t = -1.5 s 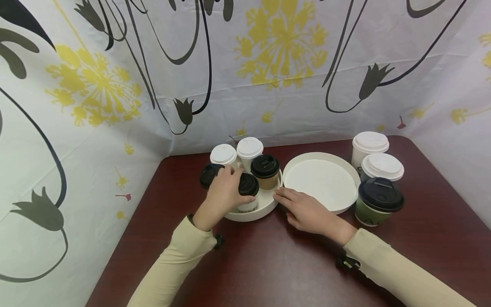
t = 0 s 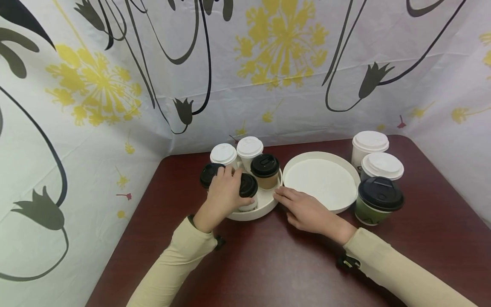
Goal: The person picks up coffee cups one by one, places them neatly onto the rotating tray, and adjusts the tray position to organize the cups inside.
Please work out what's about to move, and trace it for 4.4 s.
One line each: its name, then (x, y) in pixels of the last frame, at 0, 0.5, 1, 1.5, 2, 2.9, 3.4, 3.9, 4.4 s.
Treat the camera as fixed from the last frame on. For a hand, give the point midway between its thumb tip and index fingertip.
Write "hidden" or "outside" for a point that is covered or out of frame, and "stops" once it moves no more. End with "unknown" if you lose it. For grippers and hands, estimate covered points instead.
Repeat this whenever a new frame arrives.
left hand: (251, 185) (258, 186) (274, 197) (282, 203) (288, 206) (299, 213) (300, 211) stops

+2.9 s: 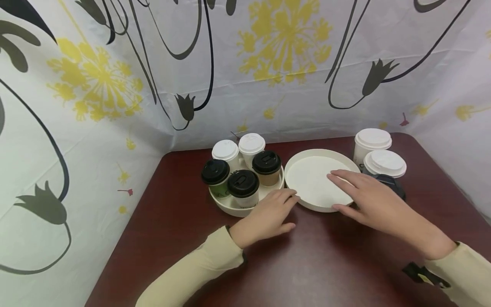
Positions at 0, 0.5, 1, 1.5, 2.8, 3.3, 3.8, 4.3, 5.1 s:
large green cup with black lid: (384, 188) (384, 188) (379, 198) (380, 197) (383, 194) (383, 187) (371, 180) (352, 177) (332, 182)
right hand: (335, 191) (369, 188) (383, 189) (383, 190) (387, 188) (390, 182) (377, 175) (356, 171) (336, 174)

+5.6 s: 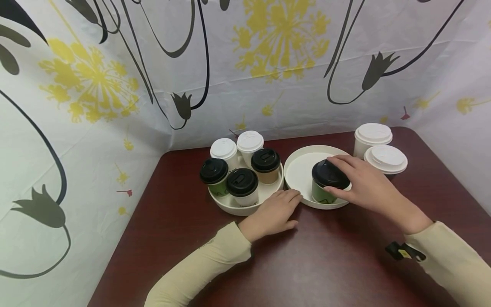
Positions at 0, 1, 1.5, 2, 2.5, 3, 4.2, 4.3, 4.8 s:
large green cup with black lid: (328, 182) (327, 183) (327, 183) (326, 182) (326, 182) (326, 182) (318, 182) stops
right hand: (332, 174) (329, 176) (331, 177) (346, 182) (354, 197) (357, 205) (351, 211) (351, 211) (355, 209)

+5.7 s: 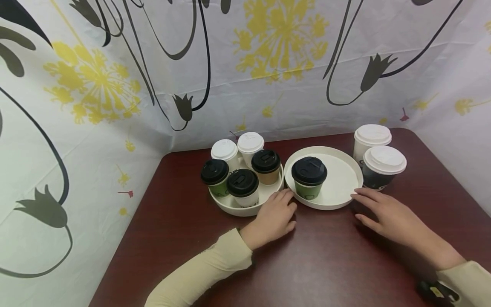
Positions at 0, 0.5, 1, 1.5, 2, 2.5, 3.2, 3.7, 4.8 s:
large green cup with black lid: (308, 178) (306, 177) (302, 173) (299, 170) (299, 168) (297, 167) (297, 164) (296, 163) (297, 160)
left hand: (298, 215) (307, 220) (317, 221) (319, 220) (315, 219) (311, 216) (308, 214) (313, 216) (320, 219)
right hand: (359, 207) (356, 209) (349, 213) (344, 216) (346, 214) (347, 210) (349, 209) (347, 212) (348, 213)

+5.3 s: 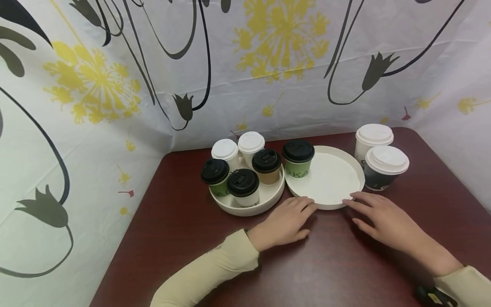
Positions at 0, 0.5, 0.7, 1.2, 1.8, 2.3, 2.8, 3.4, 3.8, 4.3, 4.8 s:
large green cup with black lid: (298, 159) (298, 157) (299, 157) (300, 154) (303, 151) (303, 151) (306, 149) stops
left hand: (318, 218) (316, 217) (315, 216) (311, 212) (303, 208) (305, 209) (313, 213) stops
right hand: (350, 210) (352, 208) (353, 208) (355, 207) (356, 207) (354, 209) (350, 212) (350, 215) (351, 208) (366, 185) (384, 167)

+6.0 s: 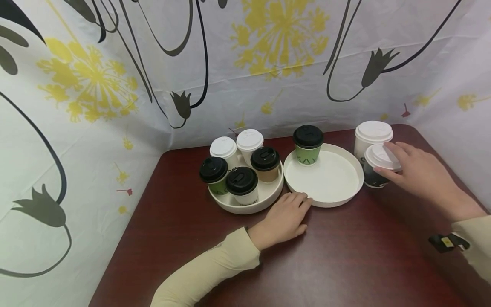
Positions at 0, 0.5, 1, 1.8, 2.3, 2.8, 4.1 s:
dark cup with white lid: (383, 165) (383, 165) (383, 166) (383, 165) (384, 163) (384, 161) (362, 157)
right hand: (387, 158) (387, 159) (387, 159) (388, 158) (390, 155) (390, 154) (367, 151)

